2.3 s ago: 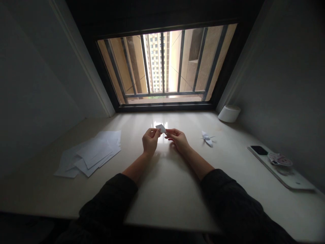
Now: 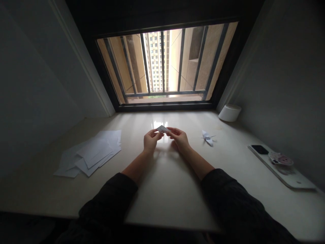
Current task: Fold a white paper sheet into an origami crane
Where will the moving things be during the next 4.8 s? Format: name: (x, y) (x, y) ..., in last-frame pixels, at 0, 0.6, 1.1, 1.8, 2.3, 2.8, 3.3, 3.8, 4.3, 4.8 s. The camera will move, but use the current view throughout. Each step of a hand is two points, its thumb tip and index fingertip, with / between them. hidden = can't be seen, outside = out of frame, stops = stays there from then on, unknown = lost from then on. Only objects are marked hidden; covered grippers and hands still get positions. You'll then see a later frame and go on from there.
left hand: (163, 132)/(161, 130) (164, 132)/(163, 134) (162, 131)/(162, 133) (160, 130)/(164, 134) (161, 130)/(164, 134) (160, 130)/(163, 135) (159, 129)/(161, 136) (168, 136)/(166, 124) (168, 135)/(165, 125) (167, 136)/(166, 127)
right hand: (167, 132)/(167, 128) (166, 133)/(166, 133) (167, 133)/(165, 135) (168, 132)/(166, 130) (167, 135)/(166, 132) (167, 132)/(166, 130) (165, 136)/(166, 135) (169, 131)/(168, 134) (169, 131)/(169, 133) (173, 129)/(170, 127)

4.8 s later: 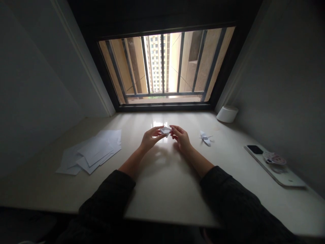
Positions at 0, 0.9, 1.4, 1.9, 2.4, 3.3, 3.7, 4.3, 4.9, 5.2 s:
partly folded white origami paper: (166, 130) (165, 135) (165, 137) (161, 135) stops
left hand: (166, 135)/(165, 127) (162, 129)/(165, 132) (164, 130)/(166, 133) (159, 128)/(161, 131) (160, 128)/(161, 125) (165, 136)/(163, 129) (162, 135)/(161, 129) (162, 136)/(162, 131) (161, 133)/(160, 126) (163, 136)/(162, 126)
right hand: (172, 129)/(169, 128) (166, 136)/(162, 130) (168, 135)/(163, 131) (168, 133)/(166, 129) (168, 133)/(166, 131) (169, 132)/(167, 130) (164, 137)/(163, 129) (165, 135)/(164, 133) (168, 132)/(165, 128) (164, 135)/(163, 129)

